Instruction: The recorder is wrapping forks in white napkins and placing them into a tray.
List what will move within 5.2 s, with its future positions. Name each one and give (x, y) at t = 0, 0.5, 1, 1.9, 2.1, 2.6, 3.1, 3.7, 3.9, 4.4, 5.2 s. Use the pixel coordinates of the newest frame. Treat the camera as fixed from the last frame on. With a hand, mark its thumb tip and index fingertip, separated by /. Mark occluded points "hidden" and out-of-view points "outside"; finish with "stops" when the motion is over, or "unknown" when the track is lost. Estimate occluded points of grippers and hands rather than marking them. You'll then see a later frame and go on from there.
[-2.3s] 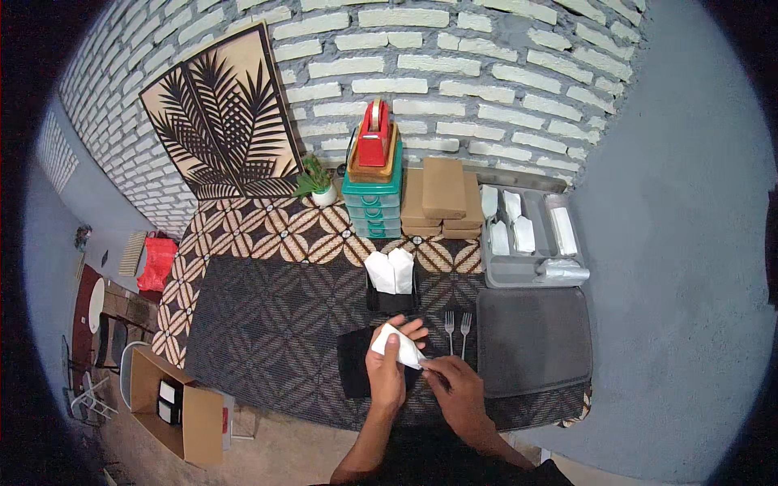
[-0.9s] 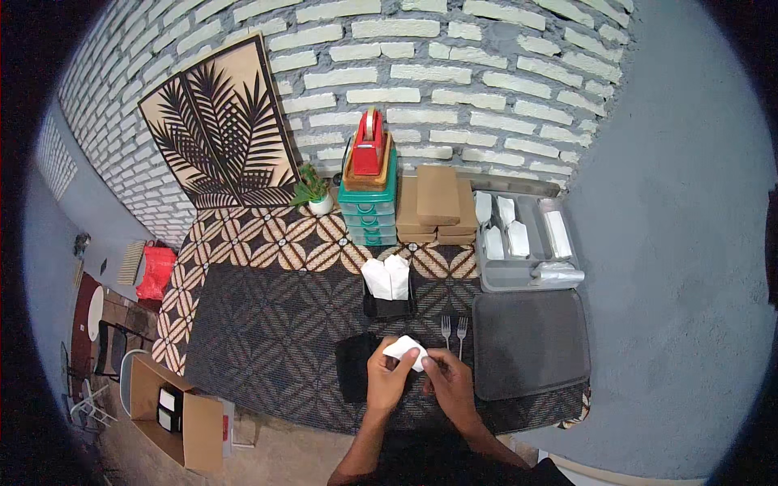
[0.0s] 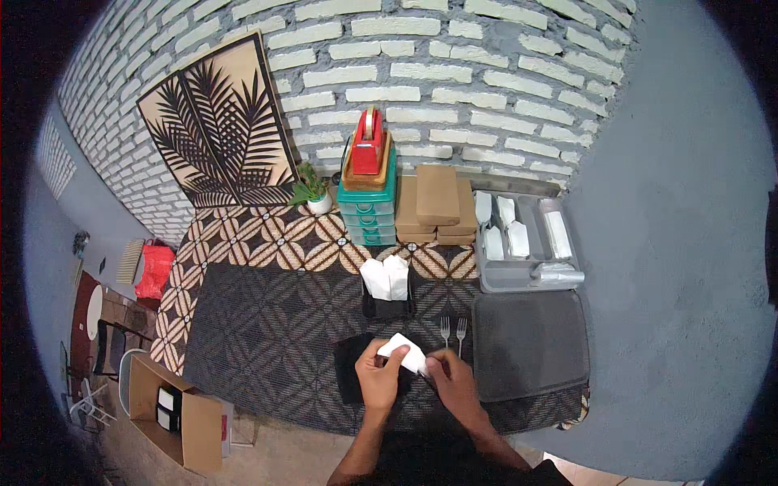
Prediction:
metal fork: (427, 375) (415, 328) (453, 320) (448, 310) (466, 303) (466, 294) (524, 221) hidden hidden hidden hidden
metal fork: (446, 338) (446, 338) (446, 338) (446, 338) (446, 338) (446, 338) (446, 338) (446, 338) (446, 338) (446, 338) (428, 357)
folded white napkin: (404, 352) (415, 354) (450, 358) (455, 346) (468, 333) (469, 324) (526, 251) (515, 243) stops
left hand: (407, 348)/(401, 347) (417, 361)/(416, 360) (438, 372)/(438, 359) (436, 323)/(440, 327) (461, 341)/(461, 340) (463, 333)/(461, 336) (457, 322)/(457, 318) (438, 321)/(438, 319) (434, 322)/(435, 321) (430, 350)/(430, 343) (337, 360)/(328, 352)
right hand: (426, 363)/(428, 366) (442, 360)/(445, 352) (452, 364)/(450, 366) (457, 356)/(462, 359) (465, 349)/(469, 353) (470, 343)/(473, 340) (524, 263)/(525, 268) (520, 248)/(524, 246) (521, 246)/(523, 236) (460, 335)/(463, 335) (422, 363)/(429, 363)

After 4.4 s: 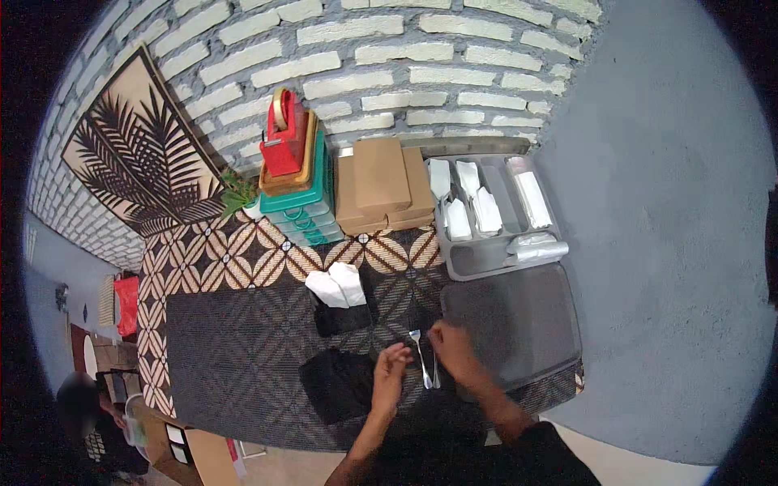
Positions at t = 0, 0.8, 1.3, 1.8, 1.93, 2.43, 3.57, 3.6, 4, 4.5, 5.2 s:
metal fork: (421, 357) (396, 378) (363, 393) (365, 407) (366, 408) hidden (368, 430) (364, 430) (382, 443) (349, 410) (350, 381)
black cloth: (338, 384) (343, 377) (349, 375) (357, 383) (378, 375) (377, 374) (379, 394) (376, 391) (383, 389) (379, 389) (392, 400)
left hand: (402, 356)/(401, 346) (308, 378)/(299, 370) (327, 377)/(307, 367) (353, 386)/(349, 371) (354, 387)/(358, 369) (362, 374)/(358, 364) (354, 381)/(358, 378) (352, 381)/(356, 376) (347, 387)/(366, 382) (360, 381)/(366, 388) (388, 389)/(390, 392)
right hand: (433, 331)/(436, 329) (397, 369)/(405, 365) (370, 392)/(384, 386) (387, 393)/(385, 387) (385, 395)/(382, 391) (391, 411)/(393, 404) (392, 421)/(397, 421) (392, 422)/(396, 422) (396, 419)/(400, 420) (392, 412)/(398, 417) (409, 396)/(401, 386)

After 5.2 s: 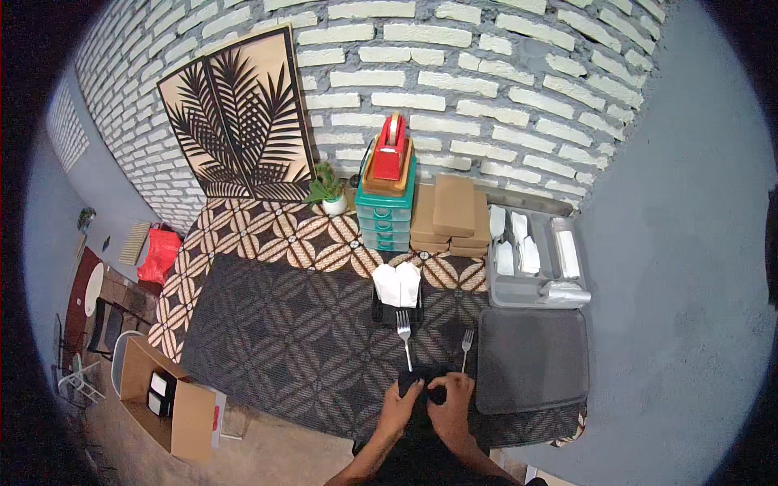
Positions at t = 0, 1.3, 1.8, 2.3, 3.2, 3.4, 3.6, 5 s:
metal fork: (407, 347) (403, 281) (436, 300) (441, 339) (402, 401) (400, 401) (398, 400) (422, 399)
folded white napkin: hidden (394, 288) (399, 304) (400, 350) (398, 372) (403, 372) (406, 378) (392, 372)
black cloth: (421, 391) (364, 368) stops
left hand: (420, 380)/(420, 385) (386, 303)/(378, 289) (390, 319)/(398, 315) (385, 338)/(387, 321) (366, 344)/(386, 346) (380, 348)/(393, 347) (395, 352)/(399, 352) (362, 348)/(379, 345)
right hand: (436, 392)/(434, 379) (399, 294)/(405, 289) (412, 313)/(417, 313) (418, 362)/(427, 353) (417, 408)/(406, 382) (415, 410)/(411, 378) (413, 412)/(414, 382) (427, 411)/(423, 398)

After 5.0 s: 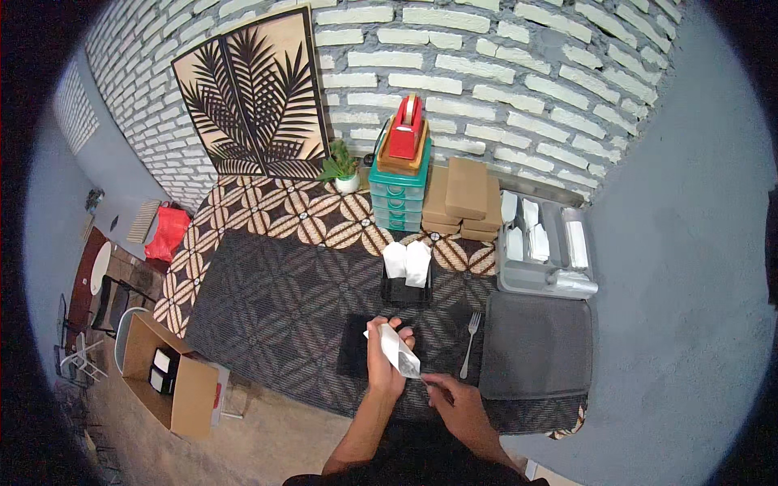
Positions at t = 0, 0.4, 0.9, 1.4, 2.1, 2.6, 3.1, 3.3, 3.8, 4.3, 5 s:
metal fork: (425, 379) (428, 372) (434, 364) (440, 366) (438, 318) (461, 307) (534, 227) hidden hidden hidden hidden
folded white napkin: (396, 350) (406, 353) (416, 341) (421, 341) (441, 359) (460, 342) (535, 257) (538, 244) (534, 246) (535, 246) (539, 241)
left hand: (367, 324)/(385, 322) (382, 327)/(398, 327) (412, 333)/(410, 331) (425, 341)/(421, 335) (434, 356)/(438, 349) (463, 349)/(460, 340) (471, 329)/(465, 318) (462, 327)/(456, 319) (447, 322)/(442, 315) (446, 326)/(444, 322) (453, 361)/(453, 349)
right hand: (430, 391)/(427, 378) (427, 381)/(425, 369) (433, 373)/(437, 365) (438, 368)/(445, 363) (443, 377)/(444, 372) (460, 362)/(462, 360) (536, 280)/(536, 282) (543, 253)/(543, 257) (537, 253)/(544, 249) (537, 254)/(542, 244) (464, 351)/(468, 356)

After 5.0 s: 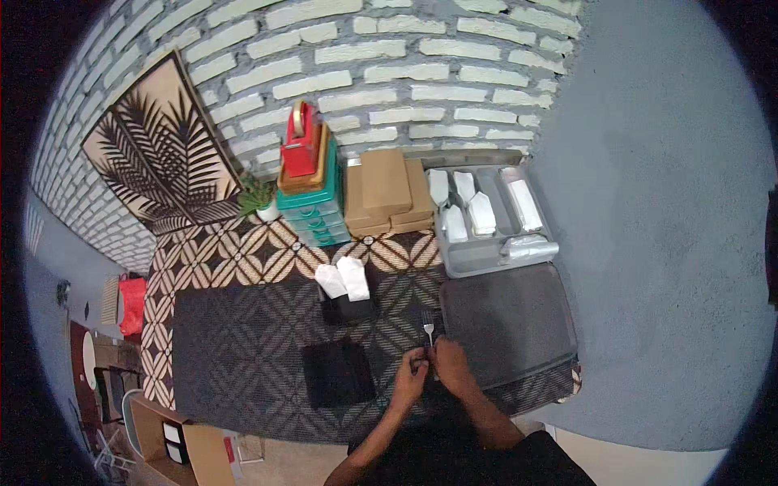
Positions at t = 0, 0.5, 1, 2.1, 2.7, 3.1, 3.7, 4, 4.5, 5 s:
metal fork: (432, 340) (362, 383) hidden (357, 382) (345, 362) (370, 354) (403, 321) (387, 330) (401, 331) (396, 326)
folded white napkin: hidden hidden hidden hidden hidden hidden hidden (358, 277) (357, 279) (370, 333)
black cloth: (338, 373) (342, 370) (376, 372) (381, 386) (379, 386) (384, 392) (341, 384) stops
left hand: (424, 363)/(421, 350) (326, 374)/(309, 364) (364, 371)/(366, 367) (368, 373)/(370, 370) (370, 371)/(372, 365) (388, 380)/(382, 370) (349, 351)/(335, 341) (358, 301)/(350, 290) (361, 294)/(350, 282) (370, 346)/(374, 346)
right hand: (434, 348)/(440, 351) (371, 378)/(374, 379) (383, 394)/(386, 389) (397, 398)/(400, 395) (400, 402)/(396, 391) (398, 362)/(396, 351) (415, 321)/(411, 333) (400, 337)/(396, 348) (411, 341)/(406, 351) (410, 336)/(401, 345)

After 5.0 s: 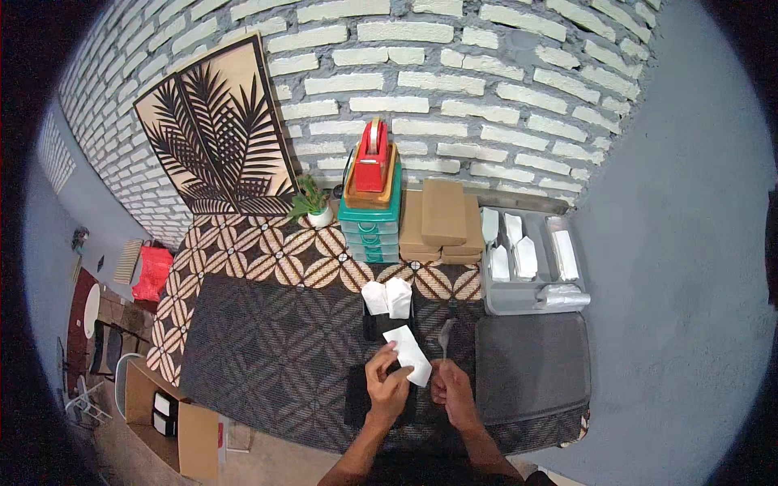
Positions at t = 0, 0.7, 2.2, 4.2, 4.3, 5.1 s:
metal fork: (444, 352) (428, 391) (410, 427) (418, 427) (424, 428) (424, 421)
folded white napkin: (408, 355) (401, 396) (390, 397) (376, 393) (379, 395) (398, 403)
left hand: (404, 367)/(410, 368) (370, 375)/(389, 353) (371, 377)/(380, 373) (343, 371)/(362, 367) (344, 373)/(363, 367) (374, 378)/(391, 373)
right hand: (445, 364)/(433, 370) (416, 409)/(424, 407) (419, 429)/(407, 404) (436, 436)/(427, 423) (438, 439)/(429, 426) (425, 423)/(418, 410)

